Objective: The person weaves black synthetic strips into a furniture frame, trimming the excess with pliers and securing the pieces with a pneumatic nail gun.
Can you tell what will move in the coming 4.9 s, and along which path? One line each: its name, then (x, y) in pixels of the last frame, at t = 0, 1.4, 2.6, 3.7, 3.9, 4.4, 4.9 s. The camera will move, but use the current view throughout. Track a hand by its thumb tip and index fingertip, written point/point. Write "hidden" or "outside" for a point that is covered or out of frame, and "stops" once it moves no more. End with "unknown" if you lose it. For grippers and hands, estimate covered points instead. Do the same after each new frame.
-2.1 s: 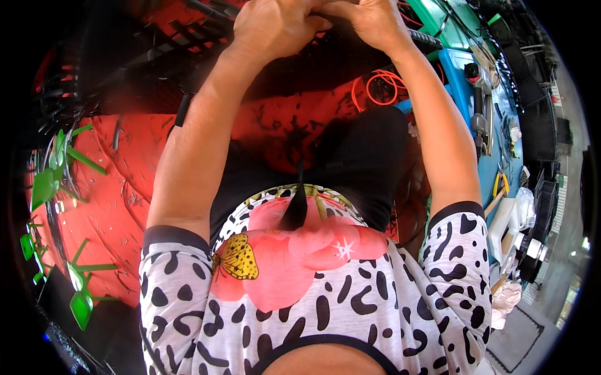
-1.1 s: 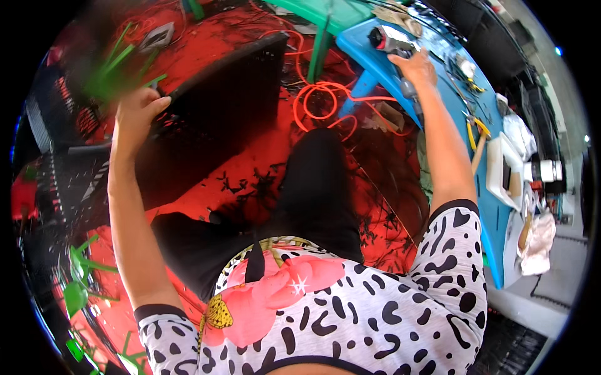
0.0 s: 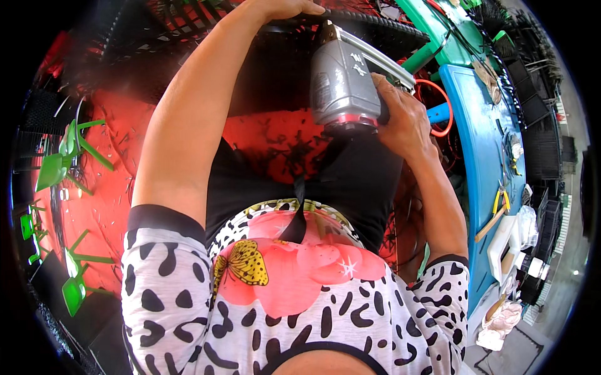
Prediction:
black woven furniture frame: (277, 66) (275, 65) (310, 65) (282, 68) (288, 72) stops
grey pneumatic nail gun: (352, 82) (345, 82) (495, 135) (479, 123) stops
yellow-handled pliers: (501, 198) (501, 198) (501, 198) (517, 167) (457, 94) (352, 30) (455, 89)
left hand: (317, 12)/(301, 12) (315, 9)/(305, 7) (265, 25)/(268, 8) (281, 28)/(295, 12) (289, 31)/(308, 17) (291, 30)/(313, 19) (287, 17)/outside
right hand: (370, 116)/(370, 70) (376, 98)/(363, 65) (484, 120)/(500, 122) (517, 163)/(512, 161) (434, 92)/(456, 63) (359, 44)/(367, 9) (442, 84)/(463, 70)

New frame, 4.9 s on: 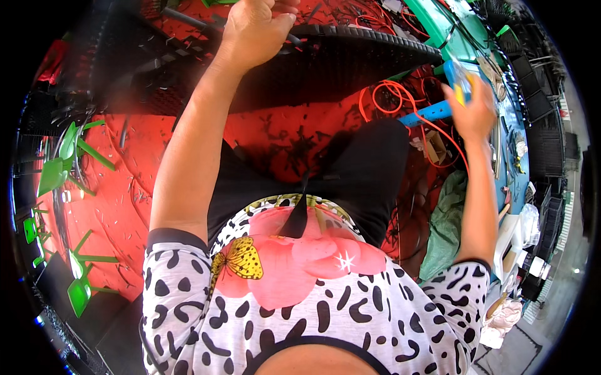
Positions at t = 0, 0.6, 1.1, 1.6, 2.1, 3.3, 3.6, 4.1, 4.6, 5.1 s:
black woven furniture frame: (291, 66) (294, 91) (310, 88) (315, 95) (322, 116) (279, 126) (281, 115) stops
yellow-handled pliers: (459, 89) (501, 205) stops
black synthetic strip: hidden (312, 47) (339, 57) (333, 70) (333, 107) (317, 132) (319, 124) (316, 121) (314, 116) (319, 120)
left hand: (291, 15)/outside (320, 75)/(305, 45) (323, 67)/(319, 53) (324, 74)/(306, 64) (326, 123)/(310, 106) (300, 143)/(302, 113) (309, 135)/(302, 118) (304, 133)/(297, 120) (301, 122)/(302, 116) (309, 123)/(301, 118)
right hand: (446, 83)/(469, 69) (471, 120)/(484, 107) (352, 69)/(367, 50) (336, 73)/(357, 48) (340, 121)/(353, 102) (325, 145)/(323, 129) (319, 143)/(321, 103) (324, 138)/(323, 98) (323, 132)/(322, 95) (327, 127)/(326, 96)

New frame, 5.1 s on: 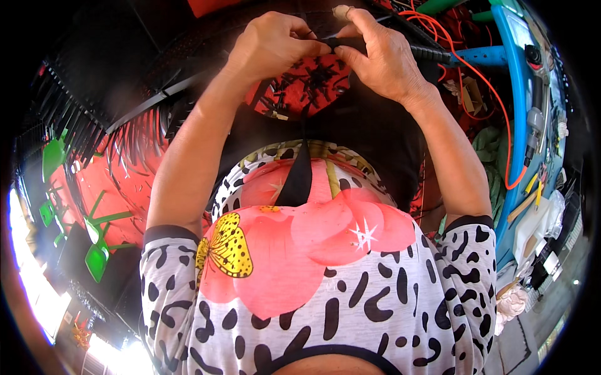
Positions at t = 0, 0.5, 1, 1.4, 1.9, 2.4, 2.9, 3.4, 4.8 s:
black woven furniture frame: (282, 39) (284, 39) (240, 40) (261, 31) outside outside outside outside outside
black synthetic strip: (332, 41) (335, 32) (336, 30) (319, 36) (312, 19) outside outside outside outside
left hand: (319, 45)/(309, 41) (315, 27)/(312, 13) (329, 33)/(330, 19) (307, 75)/(318, 70) (306, 94)/(315, 87) (302, 50)/(306, 43) (304, 51)/(305, 46) (304, 56)/(305, 50) (300, 69)/(297, 63)
right hand: (344, 50)/(341, 11) (361, 42)/(359, 6) (345, 35)/(345, 23) (333, 32)/(322, 6) outside unknown

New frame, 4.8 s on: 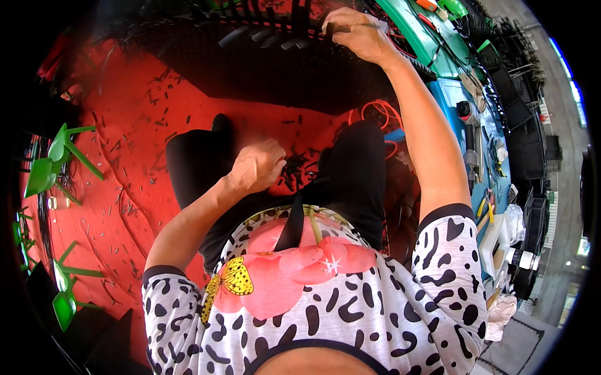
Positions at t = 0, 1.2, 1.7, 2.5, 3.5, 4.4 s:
black woven furniture frame: (272, 64) (234, 88) (227, 97) (247, 73) (274, 83) (281, 83)
black synthetic strip: (308, 89) (287, 89) (288, 101) (335, 52) (342, 62) hidden
left hand: (281, 161)/(279, 156) (283, 134)/(289, 111) (291, 120)/(296, 103) (318, 72)/(326, 63) (319, 37)/(310, 34) (312, 50)/(308, 34)
right hand: (330, 40)/(327, 31) (272, 77)/(268, 54) (284, 81)/(281, 71) (340, 43)/(339, 42) (330, 76)/(324, 49) (332, 31)/(336, 30)

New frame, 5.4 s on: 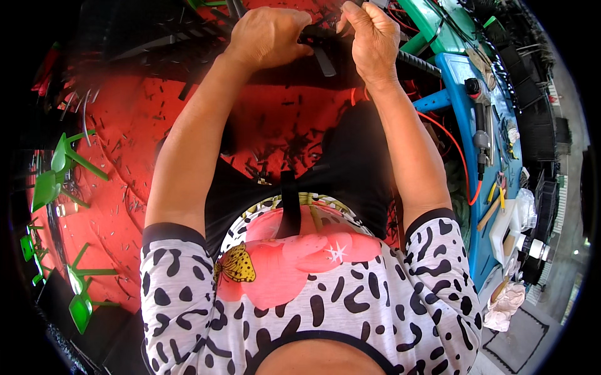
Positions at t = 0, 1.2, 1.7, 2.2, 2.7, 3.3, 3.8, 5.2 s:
black woven furniture frame: (282, 61) (286, 62) (286, 71) (285, 74) (291, 82) (295, 87) (305, 86) (318, 88)
left hand: (302, 46)/(294, 30) (319, 50)/(303, 31) (315, 52)/(301, 35) (314, 51)/(298, 37) (325, 59)/(313, 44) (328, 43)/(312, 33) (330, 57)/(303, 35) (342, 49)/(315, 34)
right hand: (346, 1)/(347, 24) (336, 21)/(345, 26) (319, 26)/(323, 31) (325, 20)/(325, 28) (330, 24)/(325, 38) (316, 26)/(324, 37) (332, 4)/(341, 26) (362, 13)/(357, 33)

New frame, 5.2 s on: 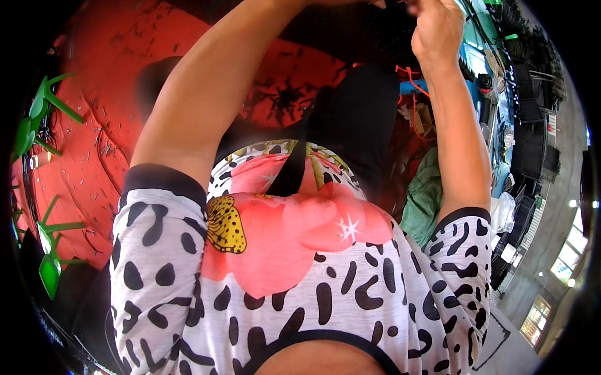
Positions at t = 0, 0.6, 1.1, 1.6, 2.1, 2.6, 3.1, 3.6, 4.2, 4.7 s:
black woven furniture frame: (338, 33) (333, 32) (332, 36) (338, 30) (327, 21) (330, 36) (332, 38) (335, 12) outside outside
black synthetic strip: hidden hidden hidden outside (401, 3) outside hidden hidden hidden hidden
left hand: (378, 1)/outside outside (374, 6)/outside (377, 9)/outside (379, 6)/outside (382, 9)/outside (384, 7)/outside outside outside outside
right hand: outside outside outside outside (396, 8)/outside outside outside outside unknown

